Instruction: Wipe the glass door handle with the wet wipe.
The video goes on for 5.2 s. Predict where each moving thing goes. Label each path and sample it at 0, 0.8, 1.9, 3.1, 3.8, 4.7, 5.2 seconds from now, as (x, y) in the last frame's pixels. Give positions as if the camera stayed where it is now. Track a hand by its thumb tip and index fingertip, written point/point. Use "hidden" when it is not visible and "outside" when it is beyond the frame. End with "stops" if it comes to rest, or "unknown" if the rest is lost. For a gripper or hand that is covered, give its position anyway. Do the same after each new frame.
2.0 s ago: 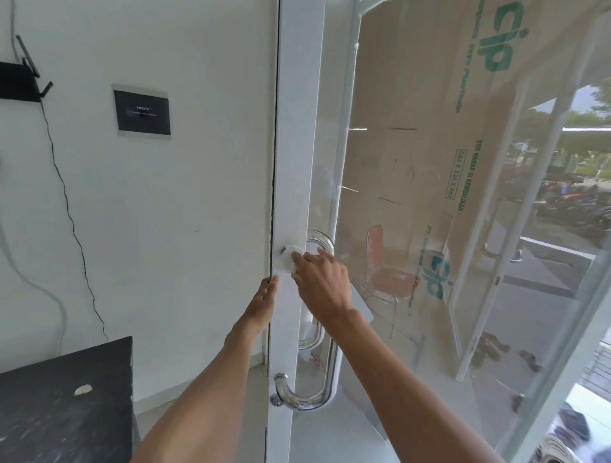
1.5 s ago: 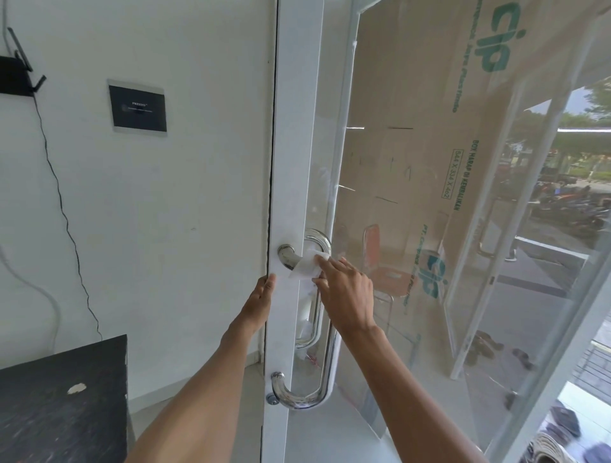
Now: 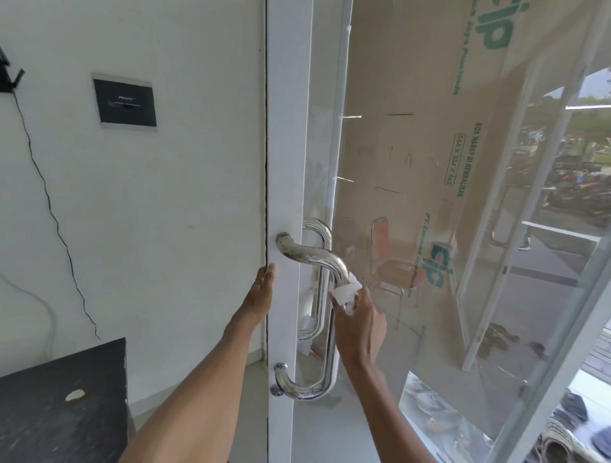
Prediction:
white wet wipe: (347, 290) (336, 306) hidden (272, 382) (272, 383) (312, 403) (325, 368)
right hand: (333, 293)/(349, 291) (327, 310)/(337, 311) (294, 386)/(298, 395) (280, 395)/(282, 359) (284, 411)/(285, 372) (321, 413)/(317, 380) (320, 346)/(338, 303)

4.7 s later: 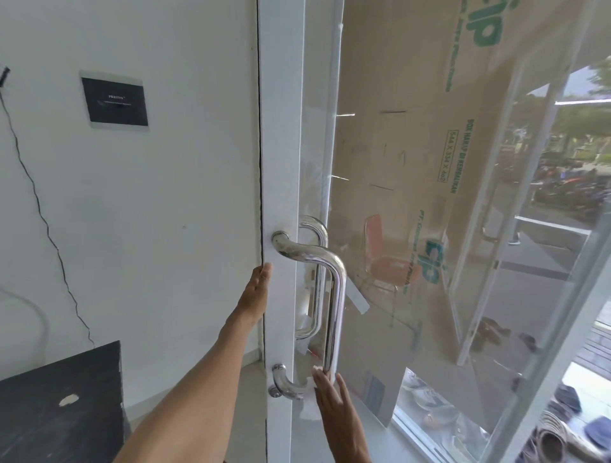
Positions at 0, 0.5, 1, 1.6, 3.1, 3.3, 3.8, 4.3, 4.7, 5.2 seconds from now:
white wet wipe: (310, 401) (323, 366) (335, 329) (339, 297) (329, 380) (331, 356) (333, 346) (338, 304) (340, 281) (342, 281)
right hand: (320, 410)/(315, 378) (317, 343)/(335, 299) (327, 336)/(347, 320) (327, 298)/(337, 297) (319, 380)/(331, 382) (321, 359)/(330, 361) (320, 348)/(328, 349) (324, 302)/(330, 307) (325, 280)/(330, 284) (328, 278)/(332, 279)

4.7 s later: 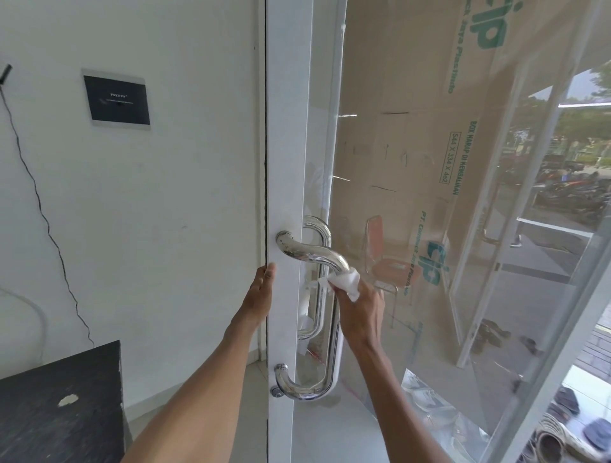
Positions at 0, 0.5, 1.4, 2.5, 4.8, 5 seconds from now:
white wet wipe: (346, 283) (348, 282) (280, 247) (277, 239) hidden hidden
right hand: (331, 281)/(336, 285) (334, 279)/(337, 280) (296, 255)/(295, 256) (284, 250)/(288, 258) unknown

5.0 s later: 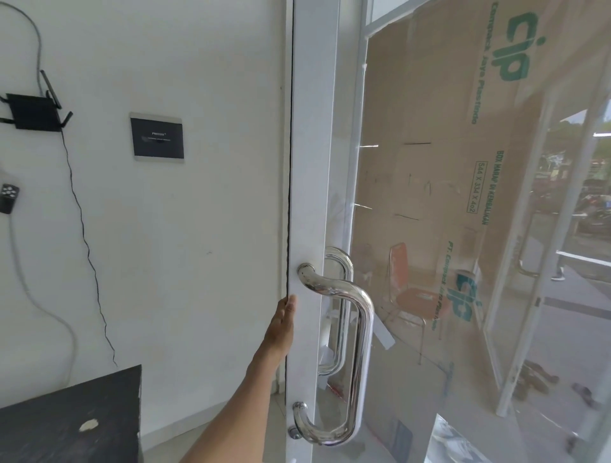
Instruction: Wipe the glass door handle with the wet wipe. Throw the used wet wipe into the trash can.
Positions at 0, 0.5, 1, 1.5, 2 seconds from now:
white wet wipe: hidden hidden (223, 426) outside outside

